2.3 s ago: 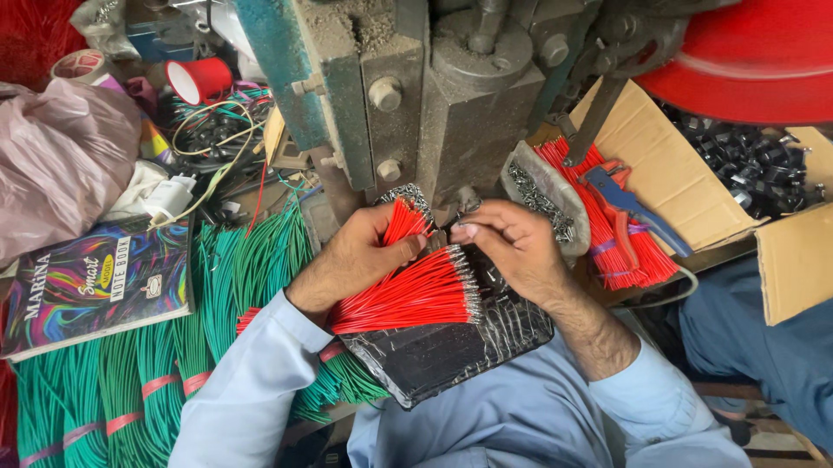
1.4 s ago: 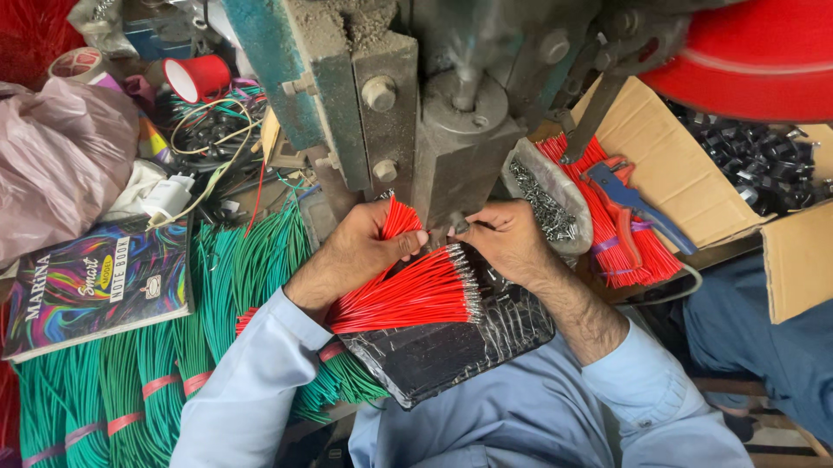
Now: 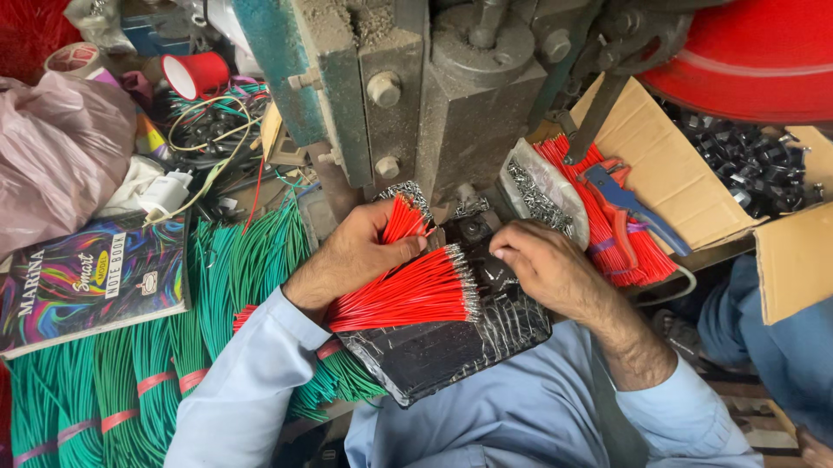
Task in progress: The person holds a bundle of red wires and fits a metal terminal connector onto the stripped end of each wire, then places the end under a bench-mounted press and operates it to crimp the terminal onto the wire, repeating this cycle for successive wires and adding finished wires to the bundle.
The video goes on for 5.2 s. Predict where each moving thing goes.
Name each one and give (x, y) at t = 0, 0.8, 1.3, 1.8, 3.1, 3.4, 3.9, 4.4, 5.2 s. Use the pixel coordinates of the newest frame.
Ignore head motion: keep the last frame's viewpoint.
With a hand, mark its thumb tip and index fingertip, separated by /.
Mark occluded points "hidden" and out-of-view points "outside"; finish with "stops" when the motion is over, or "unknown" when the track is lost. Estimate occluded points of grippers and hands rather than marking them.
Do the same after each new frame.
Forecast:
small metal terminal: hidden hidden hidden hidden hidden hidden (509, 279) (507, 259) (443, 224)
right hand: (502, 253)/(499, 247) (450, 229)/(448, 226) (464, 243)/(455, 236) (490, 262)/(493, 256) (447, 227)/(442, 222) (460, 244)/(452, 236) (520, 285)/(513, 269) (513, 262)/(510, 252) (453, 221)/(449, 219)

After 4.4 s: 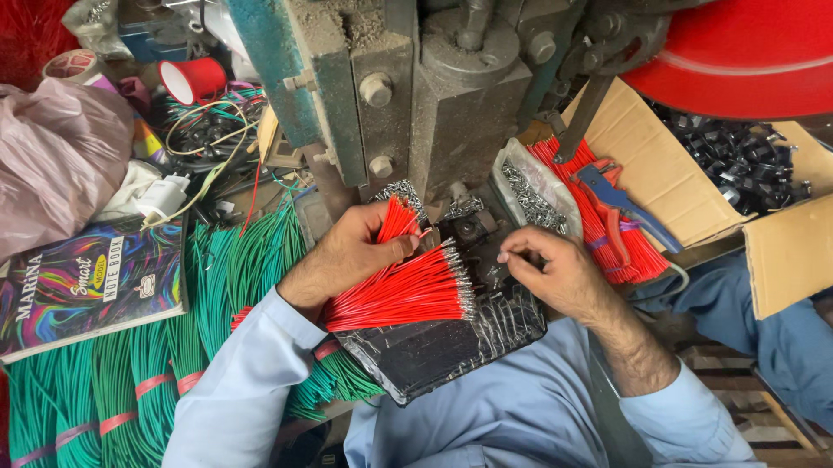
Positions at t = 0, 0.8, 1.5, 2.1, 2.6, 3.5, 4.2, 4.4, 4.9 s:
small metal terminal: (502, 259) (439, 225) (431, 227) hidden hidden hidden hidden hidden hidden
small metal terminal: hidden hidden hidden (493, 270) (460, 225) (438, 232) hidden hidden hidden
right hand: (509, 262)/(506, 252) (449, 222)/(445, 220) (443, 229)/(440, 226) (505, 273)/(502, 263) (479, 225)/(468, 219) (448, 230)/(445, 221) (487, 262)/(486, 253) (480, 237)/(472, 231) (448, 229)/(446, 225)

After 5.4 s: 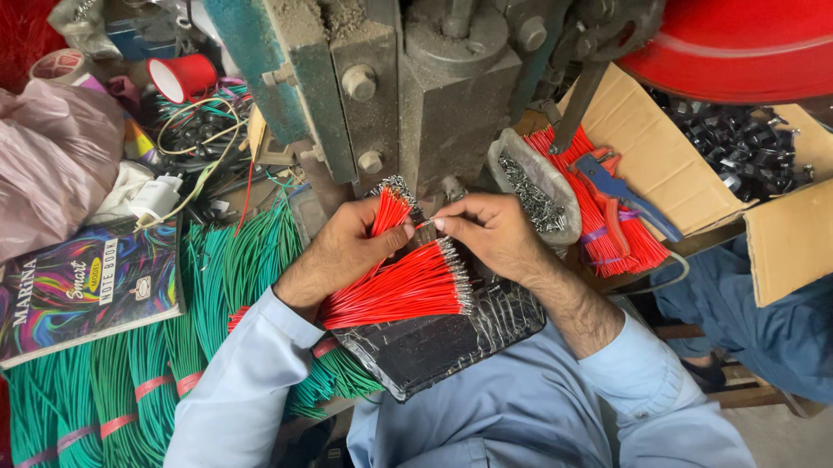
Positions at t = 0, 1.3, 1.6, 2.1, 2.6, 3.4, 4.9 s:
right hand: (442, 225)/(439, 220) (455, 221)/(453, 217) (448, 222)/(445, 219) (443, 224)/(441, 219) (497, 284)/(490, 269) (499, 257)/(493, 246) (481, 218)/(470, 211)

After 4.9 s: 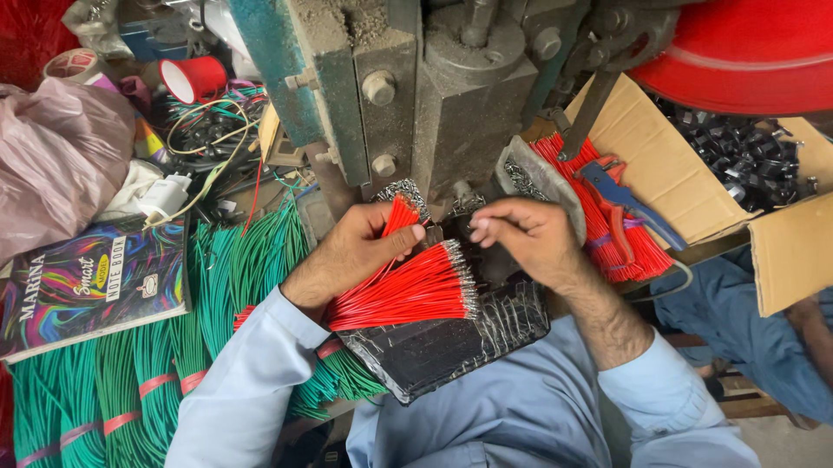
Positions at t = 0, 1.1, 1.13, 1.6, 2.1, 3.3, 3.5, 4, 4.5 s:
small metal terminal: hidden (501, 261) (498, 264) (481, 218) (438, 225) hidden hidden hidden hidden
small metal terminal: hidden hidden hidden hidden hidden hidden (478, 220) (437, 227) (433, 227)
right hand: (485, 224)/(475, 217) (513, 263)/(509, 257) (513, 265)/(509, 260) (495, 223)/(485, 219) (452, 227)/(449, 224) (510, 231)/(507, 230) (489, 222)/(482, 218) (449, 227)/(447, 226) (446, 228)/(444, 223)

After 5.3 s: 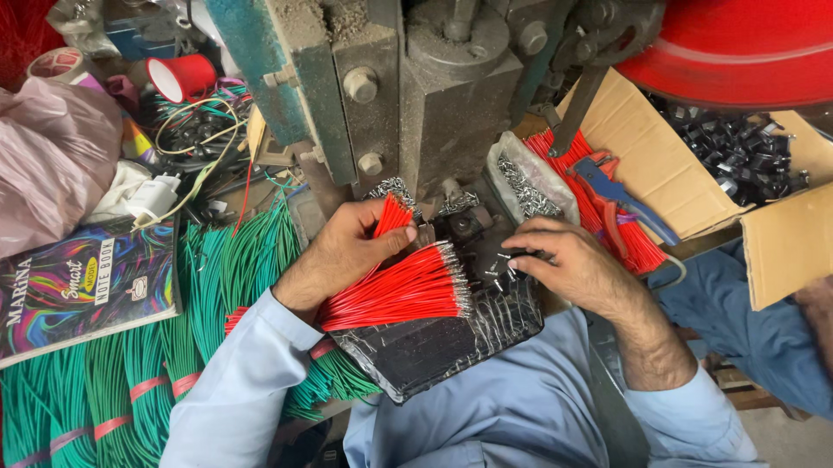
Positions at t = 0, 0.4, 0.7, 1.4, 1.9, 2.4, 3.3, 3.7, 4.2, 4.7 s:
left hand: (411, 235)/(409, 237) (413, 240)/(410, 233) (412, 238)/(409, 231) (412, 237)/(412, 239) (412, 234)/(410, 236) (411, 235)/(410, 232) (420, 250)/(413, 240) (411, 238)/(411, 246) (412, 245)/(416, 245) (412, 255)/(416, 249)
right hand: (515, 266)/(508, 247) (506, 254)/(506, 245) (509, 237)/(497, 226) (452, 224)/(446, 219) (453, 222)/(450, 217) (442, 226)/(439, 221) (460, 238)/(451, 232) (494, 268)/(489, 260) (498, 259)/(496, 250) (456, 265)/(450, 255)

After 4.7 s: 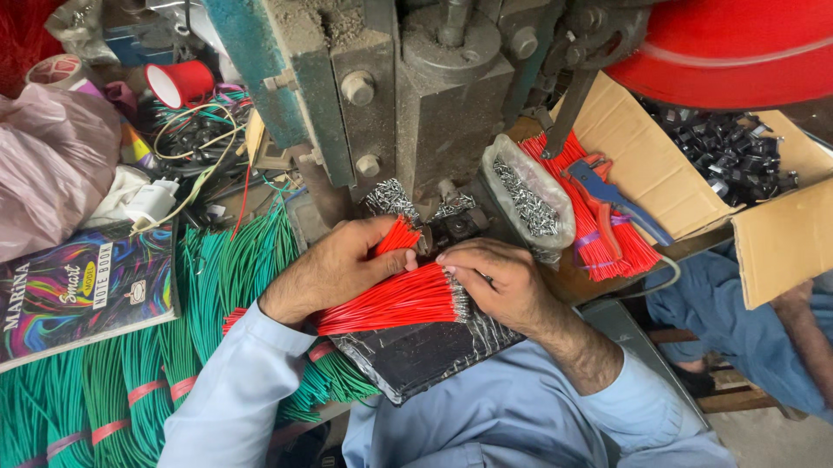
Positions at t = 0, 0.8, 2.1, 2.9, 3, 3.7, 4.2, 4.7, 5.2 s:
small metal terminal: hidden hidden hidden (430, 227) (430, 227) (429, 226) (430, 232) (443, 242) (441, 239)
left hand: (409, 258)/(414, 251) (412, 246)/(407, 243) (410, 241)/(405, 249) (409, 242)/(407, 246) (408, 241)/(406, 246) (407, 236)/(402, 244) (405, 238)/(402, 241) (414, 256)/(411, 246) (408, 239)/(408, 244)
right hand: (453, 267)/(447, 257) (466, 251)/(461, 242) (456, 253)/(454, 247) (444, 233)/(436, 224) (445, 233)/(437, 224) (444, 225)/(437, 222) (440, 229)/(435, 225) (479, 243)/(468, 235) (487, 255)/(482, 243)

